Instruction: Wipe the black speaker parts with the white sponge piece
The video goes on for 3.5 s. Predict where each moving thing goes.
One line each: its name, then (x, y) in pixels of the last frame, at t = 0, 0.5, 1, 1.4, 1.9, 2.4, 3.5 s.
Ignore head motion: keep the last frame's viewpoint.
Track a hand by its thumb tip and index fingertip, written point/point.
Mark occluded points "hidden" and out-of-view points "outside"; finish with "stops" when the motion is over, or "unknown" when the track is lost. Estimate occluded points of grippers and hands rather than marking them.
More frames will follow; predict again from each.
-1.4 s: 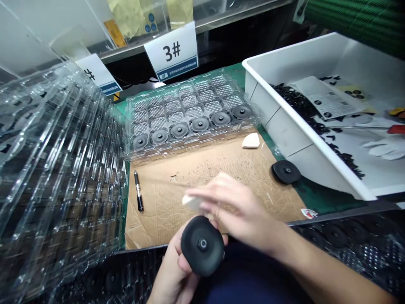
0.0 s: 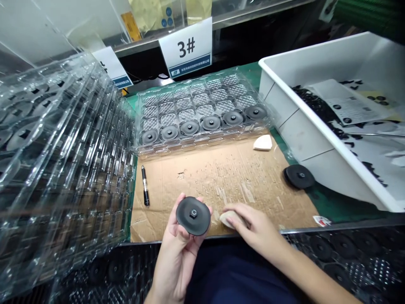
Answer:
black speaker part: (193, 216) (197, 231) (200, 235) (202, 240) (200, 238) (193, 232) (195, 227)
white sponge wedge: (228, 220) (189, 208) (199, 216) (225, 225) (218, 237) (213, 220) (210, 213)
left hand: (184, 221)/(183, 197) (202, 225)/(199, 203) unknown
right hand: (229, 214)/(223, 212) (201, 222)/(186, 222) (221, 212)/(204, 214) (227, 220)/(219, 216) (225, 236)/(208, 232) (229, 228)/(211, 222) (229, 223)/(211, 219)

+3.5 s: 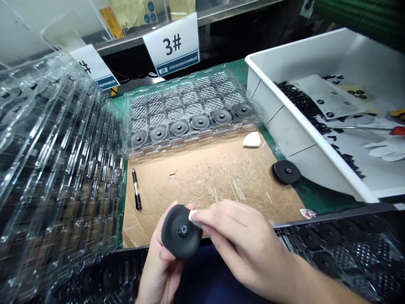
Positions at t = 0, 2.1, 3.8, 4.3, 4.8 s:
black speaker part: (182, 231) (197, 247) (198, 250) (195, 246) (204, 219)
white sponge wedge: (194, 217) (199, 200) (185, 222) (221, 204) (185, 244)
left hand: (163, 238)/(173, 207) (179, 256)/(195, 211) (182, 260)/(196, 220) (172, 258)/(191, 214) (193, 245)/(199, 217)
right hand: (213, 226)/(195, 223) (208, 204)/(193, 199) (206, 220)/(183, 223) (226, 206)/(216, 196) (208, 248)/(183, 240)

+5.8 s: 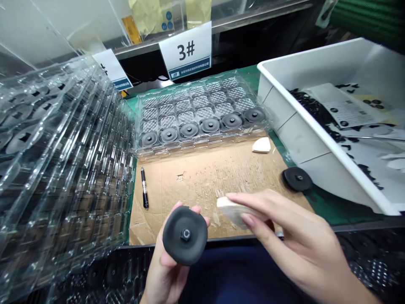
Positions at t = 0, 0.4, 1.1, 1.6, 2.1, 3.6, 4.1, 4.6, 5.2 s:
black speaker part: (185, 236) (194, 241) (187, 261) outside hidden (204, 210) (206, 208) (209, 206) (204, 261)
white sponge wedge: (232, 211) (228, 215) (222, 222) (239, 279) outside (206, 225) (203, 185) (205, 178) (215, 187)
left hand: (164, 254)/(175, 208) (181, 229)/(199, 225) (164, 288)/(184, 228) outside/(192, 287) unknown
right hand: (239, 216)/(223, 198) (204, 230)/(185, 231) (228, 223)/(213, 221) (247, 292)/(228, 275) outside (213, 209)/(197, 206) (216, 184)/(203, 185) (207, 172)/(197, 172) (229, 212)/(216, 209)

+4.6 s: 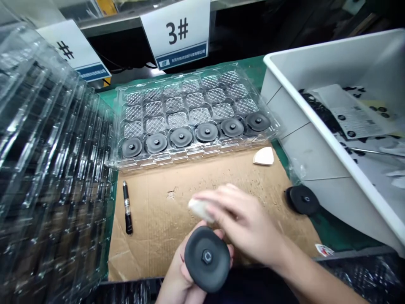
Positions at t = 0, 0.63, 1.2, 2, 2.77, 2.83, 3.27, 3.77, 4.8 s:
black speaker part: (207, 258) outside outside (234, 281) (263, 137) (261, 118) (246, 104) stops
white sponge wedge: (201, 209) (211, 207) stops
left hand: (200, 252)/(203, 223) outside unknown
right hand: (205, 211)/(191, 207) (230, 255)/(215, 249) unknown

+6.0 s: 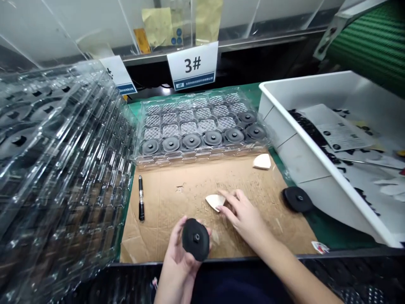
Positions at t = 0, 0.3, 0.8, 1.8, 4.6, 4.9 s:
white sponge wedge: (215, 202) (211, 204) (189, 225) hidden (175, 283) (212, 225)
black speaker part: (196, 239) (188, 235) (192, 243) (199, 241) hidden (187, 244)
left hand: (191, 257)/(185, 218) (177, 249)/(180, 217) (188, 248)/(190, 218) (201, 272)/(211, 245) unknown
right hand: (220, 208)/(216, 195) (213, 209)/(207, 201) (207, 226)/(193, 215) (212, 295)/(187, 286) (217, 280)/(193, 273) (220, 223)/(207, 221)

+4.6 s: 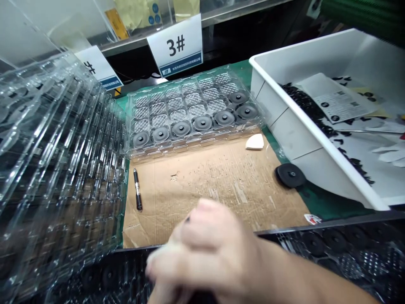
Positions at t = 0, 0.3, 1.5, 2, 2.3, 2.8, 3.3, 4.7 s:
white sponge wedge: (155, 258) (203, 207) (184, 202) (223, 200) (196, 216) (210, 223) (168, 222) (182, 289)
black speaker part: hidden (175, 226) hidden (193, 233) (191, 235) (166, 232) (186, 241) (204, 290)
right hand: (187, 250)/(169, 247) (210, 205)/(198, 203) (209, 203)/(188, 206) (223, 206)/(209, 199) (204, 220)/(184, 219) (214, 219)/(203, 216) (193, 221)/(172, 226) (202, 280)/(181, 286)

